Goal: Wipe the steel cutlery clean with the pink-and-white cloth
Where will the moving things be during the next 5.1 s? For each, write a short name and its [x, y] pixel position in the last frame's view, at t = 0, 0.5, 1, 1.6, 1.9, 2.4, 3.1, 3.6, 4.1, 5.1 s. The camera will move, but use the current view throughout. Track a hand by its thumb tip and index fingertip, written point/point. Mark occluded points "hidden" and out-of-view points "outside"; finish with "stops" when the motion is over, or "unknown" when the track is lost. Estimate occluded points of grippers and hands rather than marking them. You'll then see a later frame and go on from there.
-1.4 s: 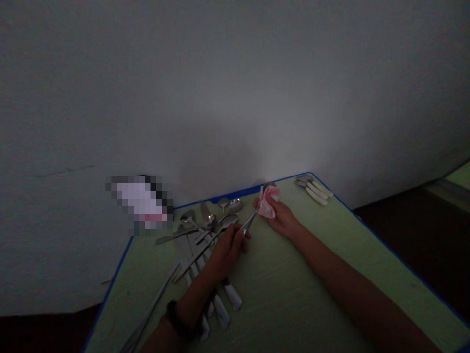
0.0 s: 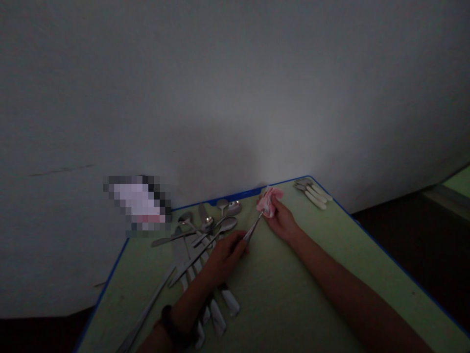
pink-and-white cloth: [269, 202] [258, 210] [267, 204] [268, 205] [270, 205] [268, 203] [265, 205] [265, 204] [266, 204] [262, 209]
left hand: [247, 241]/[250, 245] [246, 239]/[250, 242] [247, 243]/[248, 250] [246, 239]/[246, 254] [245, 240]/[243, 256] [248, 242]/[245, 257] [246, 238]/[245, 254] [249, 244]/[245, 258] [251, 244]/[249, 258] [243, 234]/[243, 236]
right hand: [272, 195]/[268, 194] [259, 207]/[255, 210] [267, 199]/[263, 196] [267, 201]/[263, 199] [274, 197]/[270, 194] [268, 198]/[263, 198] [265, 199]/[258, 203] [268, 196]/[263, 197] [265, 199]/[261, 200] [260, 205]/[255, 210]

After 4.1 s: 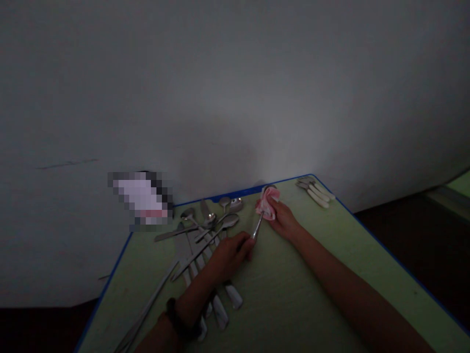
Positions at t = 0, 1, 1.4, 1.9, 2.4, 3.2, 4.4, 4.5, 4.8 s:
pink-and-white cloth: [268, 202] [264, 207] [261, 205] [267, 219] [274, 219] [261, 219] [269, 210] stops
round steel soup spoon: [260, 220] [262, 213] [258, 202] [262, 218] [255, 213] [246, 223] [243, 213] [242, 212] [238, 211]
left hand: [253, 241]/[251, 255] [246, 231]/[245, 233] [228, 212]/[227, 208] [242, 222]/[242, 232] [222, 213]/[229, 211] [227, 214]/[237, 252] [227, 211]/[224, 216] [221, 211]/[219, 216] [213, 208]/[211, 218]
right hand: [267, 196]/[263, 198] [262, 203]/[257, 208] [262, 211]/[257, 210] [268, 229]/[266, 227] [274, 227]/[272, 225] [263, 225]/[258, 226] [269, 218]/[262, 216] stops

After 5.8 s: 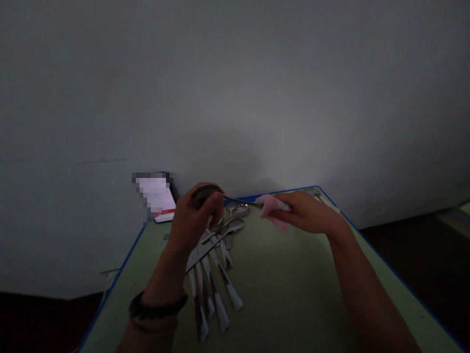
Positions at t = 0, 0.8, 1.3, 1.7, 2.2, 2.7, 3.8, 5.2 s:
pink-and-white cloth: [272, 209] [280, 180] [273, 184] [262, 192] [277, 184] [268, 190] [283, 220] [278, 216]
round steel soup spoon: [239, 201] [224, 194] [244, 219] [246, 214] [255, 204] [253, 205] [255, 230] [252, 222]
left hand: [223, 196]/[224, 197] [230, 191]/[236, 203] [254, 213]/[250, 234] [254, 212]/[249, 230] [254, 213]/[252, 230] [257, 211]/[254, 229] [245, 238]/[233, 258] [247, 224]/[231, 240]
right hand: [273, 215]/[272, 214] [285, 173]/[269, 178] [279, 177]/[269, 170] [264, 191]/[256, 188] [277, 177]/[271, 176] [270, 181]/[265, 179] [280, 226]/[276, 225] [274, 223]/[270, 228]

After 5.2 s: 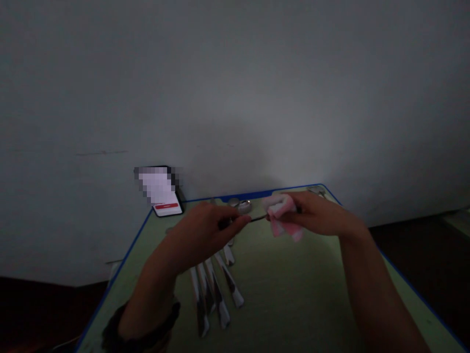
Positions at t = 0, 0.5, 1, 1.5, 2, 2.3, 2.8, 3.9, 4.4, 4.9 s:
pink-and-white cloth: [283, 214] [276, 207] [287, 172] [291, 171] [280, 213] [281, 177] [259, 188] [278, 178] [289, 178] [291, 174]
round steel soup spoon: [256, 219] [254, 219] [252, 207] [254, 206] [250, 223] [247, 201] [245, 206] [264, 203] [269, 206] [273, 203]
left hand: [250, 221]/[233, 237] [249, 216]/[235, 234] [244, 199]/[241, 220] [250, 209]/[241, 224] [247, 226]/[236, 236] [243, 210]/[238, 220] [250, 212]/[246, 222] [261, 216]/[260, 229] [265, 222]/[267, 236] [268, 226]/[269, 240]
right hand: [279, 220]/[274, 225] [276, 218]/[271, 215] [295, 167]/[282, 160] [289, 172]/[286, 161] [278, 221]/[270, 219] [279, 176]/[268, 172] [261, 183]/[258, 188] [281, 172]/[278, 173] [288, 168]/[287, 170] [290, 167]/[285, 165]

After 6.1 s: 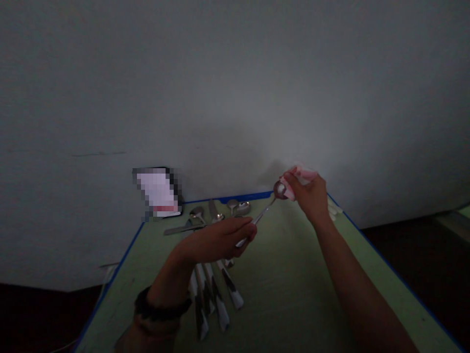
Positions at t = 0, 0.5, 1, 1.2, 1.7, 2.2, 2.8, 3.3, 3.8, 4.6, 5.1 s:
pink-and-white cloth: [296, 180] [267, 202] [281, 201] [281, 201] [281, 201] [284, 199] [276, 220] [275, 229] [275, 232] [252, 232] [259, 229]
round steel soup spoon: [263, 211] [248, 200] [263, 203] [293, 204] [313, 205] [313, 205] [315, 203] [314, 202] [316, 210] stops
left hand: [251, 237]/[250, 241] [236, 226]/[241, 224] [262, 218]/[261, 232] [268, 225]/[264, 237] [281, 222]/[282, 215] [286, 220]/[283, 209] [280, 234]/[276, 226] [276, 243]/[272, 235] [269, 243]/[272, 235] [219, 242]/[219, 237] [220, 233]/[222, 231]
right hand: [289, 174]/[289, 175] [269, 197]/[271, 186] [264, 194]/[261, 201] [289, 193]/[288, 202] [313, 214]/[311, 212] [316, 220]/[310, 211] [317, 214]/[312, 205] [317, 214]/[313, 203] [302, 219]/[298, 204] [257, 248]/[255, 226] [275, 223]/[269, 223]

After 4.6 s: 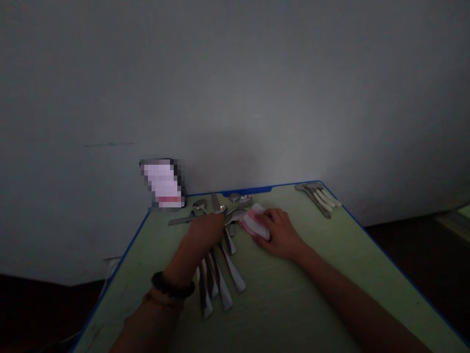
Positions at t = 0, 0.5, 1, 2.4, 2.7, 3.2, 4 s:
pink-and-white cloth: [254, 222] [261, 219] [271, 206] hidden [270, 209] [275, 206] [271, 209]
long slim steel spoon: [214, 235] [217, 235] [235, 228] [250, 236] [247, 230] [251, 231] [255, 232]
left hand: [221, 232]/[222, 228] [223, 223]/[224, 222] [239, 218]/[243, 218] [256, 232]/[258, 237] [252, 226]/[254, 233] [256, 229]/[258, 235] [261, 233]/[261, 239]
right hand: [258, 238]/[256, 217] [276, 214]/[271, 214] [287, 203]/[283, 201] unknown

